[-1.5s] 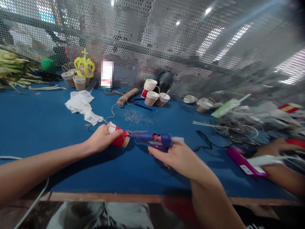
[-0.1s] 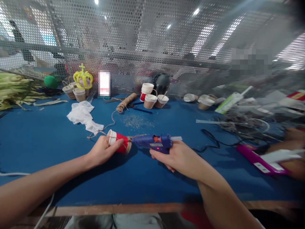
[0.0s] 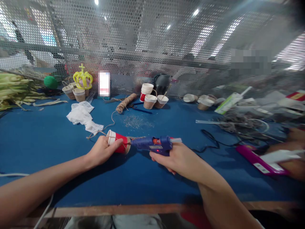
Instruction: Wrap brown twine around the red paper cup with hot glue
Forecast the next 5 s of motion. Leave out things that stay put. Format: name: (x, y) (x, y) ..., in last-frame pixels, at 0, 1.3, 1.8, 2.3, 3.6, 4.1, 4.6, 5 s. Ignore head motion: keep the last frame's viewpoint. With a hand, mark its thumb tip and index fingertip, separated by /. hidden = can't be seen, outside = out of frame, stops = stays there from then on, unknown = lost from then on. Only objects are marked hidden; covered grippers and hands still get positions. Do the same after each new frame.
left hand: (157, 141)/(158, 149) (155, 145)/(157, 151) (155, 148)/(152, 157) (155, 147)/(149, 157) (155, 145)/(150, 156) (153, 139)/(157, 146) (154, 146)/(150, 156) (155, 150)/(153, 157)

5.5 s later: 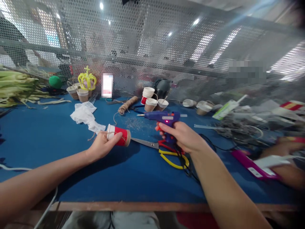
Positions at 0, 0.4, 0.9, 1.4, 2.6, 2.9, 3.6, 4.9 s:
red paper cup: (120, 135) (118, 139) (121, 151) (124, 145) (126, 145) (126, 144) stops
blue hot glue gun: (163, 118) (155, 119) (156, 124) stops
brown twine strand: (114, 121) (114, 121) (111, 119) (128, 117) (130, 120) (132, 118) (131, 119) (125, 127)
left hand: (155, 135)/(152, 145) (156, 139)/(152, 149) (159, 147)/(158, 155) (162, 144)/(151, 154) (160, 146)/(149, 157) (162, 142)/(152, 154) (160, 145)/(150, 158) (157, 146)/(146, 159)
right hand: (189, 126)/(189, 131) (185, 124)/(186, 123) (145, 144)/(146, 139) (167, 122)/(167, 126) (168, 125)/(169, 131) (172, 122)/(173, 128) (170, 125)/(170, 130) (162, 132)/(164, 138)

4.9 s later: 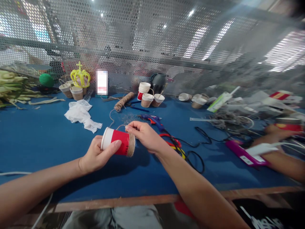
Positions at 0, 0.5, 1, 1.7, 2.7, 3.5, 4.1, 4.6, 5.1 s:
red paper cup: (119, 142) (113, 135) (112, 135) (116, 134) (116, 151) (117, 149) (114, 148) (116, 144) (118, 145)
brown twine strand: (121, 126) (112, 122) (112, 122) (109, 119) (110, 124) (110, 125) (109, 125) (112, 123) (112, 123)
left hand: (153, 144)/(142, 157) (148, 128)/(151, 139) (149, 130)/(153, 137) (154, 139)/(158, 140) (155, 138)/(151, 153) (151, 139)/(151, 148) (150, 141)/(153, 148) (149, 132)/(151, 146) (152, 135)/(148, 150)
right hand: (158, 129)/(160, 134) (158, 132)/(160, 135) (156, 136)/(158, 137) (162, 132)/(165, 136) (154, 146)/(146, 139) (149, 154)/(144, 138) (155, 145)/(148, 140) (165, 132)/(160, 130) (187, 121)/(188, 120)

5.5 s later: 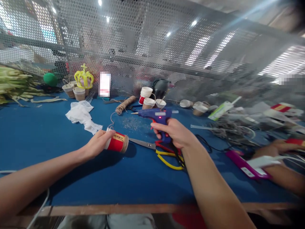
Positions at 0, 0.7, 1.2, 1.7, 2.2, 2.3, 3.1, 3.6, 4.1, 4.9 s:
blue hot glue gun: (158, 116) (153, 139) (152, 140) (152, 141) (153, 140) (153, 140) (154, 140) (153, 137) (154, 139) (154, 141)
left hand: (150, 132)/(148, 145) (151, 135)/(148, 148) (151, 134)/(148, 148) (152, 135)/(148, 148) (152, 136)/(145, 148) stops
right hand: (181, 127)/(184, 129) (178, 148)/(186, 156) (180, 149)/(187, 157) (179, 150)/(186, 158) (180, 148)/(186, 156) (179, 147)/(186, 155) (181, 148)/(185, 154) (179, 146)/(188, 154) (181, 147)/(187, 153) (181, 149)/(192, 156)

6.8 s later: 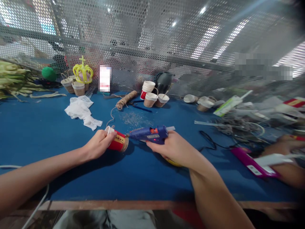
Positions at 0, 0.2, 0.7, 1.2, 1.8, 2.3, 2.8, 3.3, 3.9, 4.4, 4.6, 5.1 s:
red paper cup: (118, 141) (118, 141) (117, 140) (118, 137) (120, 139) (117, 137) (111, 133) (107, 134) (112, 140) (115, 144) stops
blue hot glue gun: (152, 134) (151, 134) (152, 140) (158, 134) (158, 132) (158, 133) (153, 127) (155, 112) (155, 119) stops
brown twine strand: (112, 119) (112, 119) (112, 119) (112, 119) (112, 119) (112, 119) (112, 119) (112, 119) (112, 119) (109, 125) (100, 123) (122, 131)
left hand: (151, 134)/(143, 147) (151, 134)/(142, 147) (150, 133)/(144, 146) (148, 134)/(140, 147) (148, 142)/(142, 155) (148, 136)/(139, 149) (145, 127)/(145, 141) (144, 126)/(145, 141) (149, 140)/(144, 154) (153, 145)/(149, 157) (154, 145)/(147, 159) (154, 135)/(146, 153)
right hand: (181, 144)/(189, 148) (180, 143)/(188, 148) (181, 149)/(193, 157) (183, 144)/(197, 151) (183, 142)/(193, 149) (182, 143)/(193, 150) (183, 141)/(186, 145) (187, 118)/(187, 121) (164, 121)/(164, 130) (155, 133)/(158, 136) (154, 136)/(153, 131) (164, 128)/(165, 125)

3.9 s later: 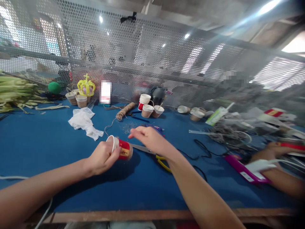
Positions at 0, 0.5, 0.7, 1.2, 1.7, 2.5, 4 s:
red paper cup: (122, 149) (124, 152) (126, 154) (127, 152) (126, 151) stops
brown twine strand: (108, 127) (120, 135) (112, 134) (128, 140) (131, 142) (132, 141) (127, 132)
left hand: (154, 148)/(148, 161) (157, 153)/(153, 164) (157, 153)/(151, 166) (158, 144)/(150, 160) (156, 146)/(148, 162) (155, 143)/(148, 160) (157, 142)/(154, 155)
right hand: (165, 131)/(165, 139) (159, 142)/(161, 145) (158, 145)/(157, 140) (166, 137)/(166, 135) (165, 134)/(161, 139) (167, 131)/(162, 137) (164, 139)/(165, 134)

